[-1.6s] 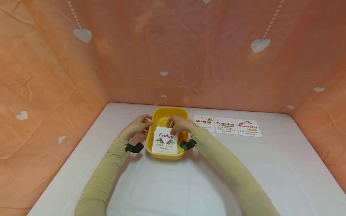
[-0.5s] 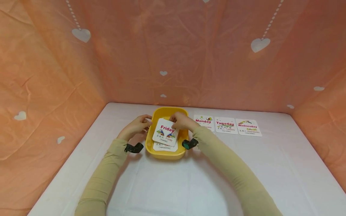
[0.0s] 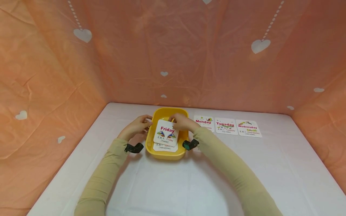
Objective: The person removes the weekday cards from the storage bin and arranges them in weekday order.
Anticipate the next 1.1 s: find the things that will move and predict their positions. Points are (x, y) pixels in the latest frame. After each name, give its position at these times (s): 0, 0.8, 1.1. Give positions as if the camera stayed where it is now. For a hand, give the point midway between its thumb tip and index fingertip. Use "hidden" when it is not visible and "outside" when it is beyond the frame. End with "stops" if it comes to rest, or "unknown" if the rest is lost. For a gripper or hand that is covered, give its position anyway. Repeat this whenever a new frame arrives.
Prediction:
white Friday card: (167, 133) (168, 128) (172, 121)
right hand: (169, 126) (172, 122) (177, 115)

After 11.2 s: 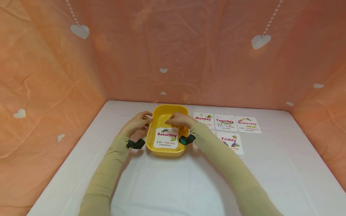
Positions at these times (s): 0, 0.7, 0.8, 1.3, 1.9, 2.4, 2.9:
right hand: (166, 125) (166, 127) (166, 128) (166, 132) (167, 135) (169, 129) (168, 126)

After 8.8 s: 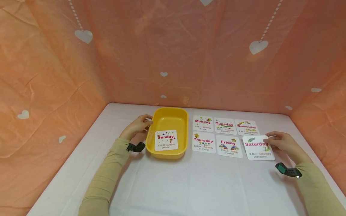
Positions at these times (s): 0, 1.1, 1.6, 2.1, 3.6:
right hand: (262, 139) (260, 144) (260, 144) (260, 145) (225, 120)

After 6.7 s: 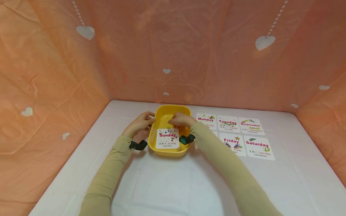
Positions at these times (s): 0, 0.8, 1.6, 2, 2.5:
right hand: (169, 125) (169, 126) (172, 129) (172, 131) (174, 133)

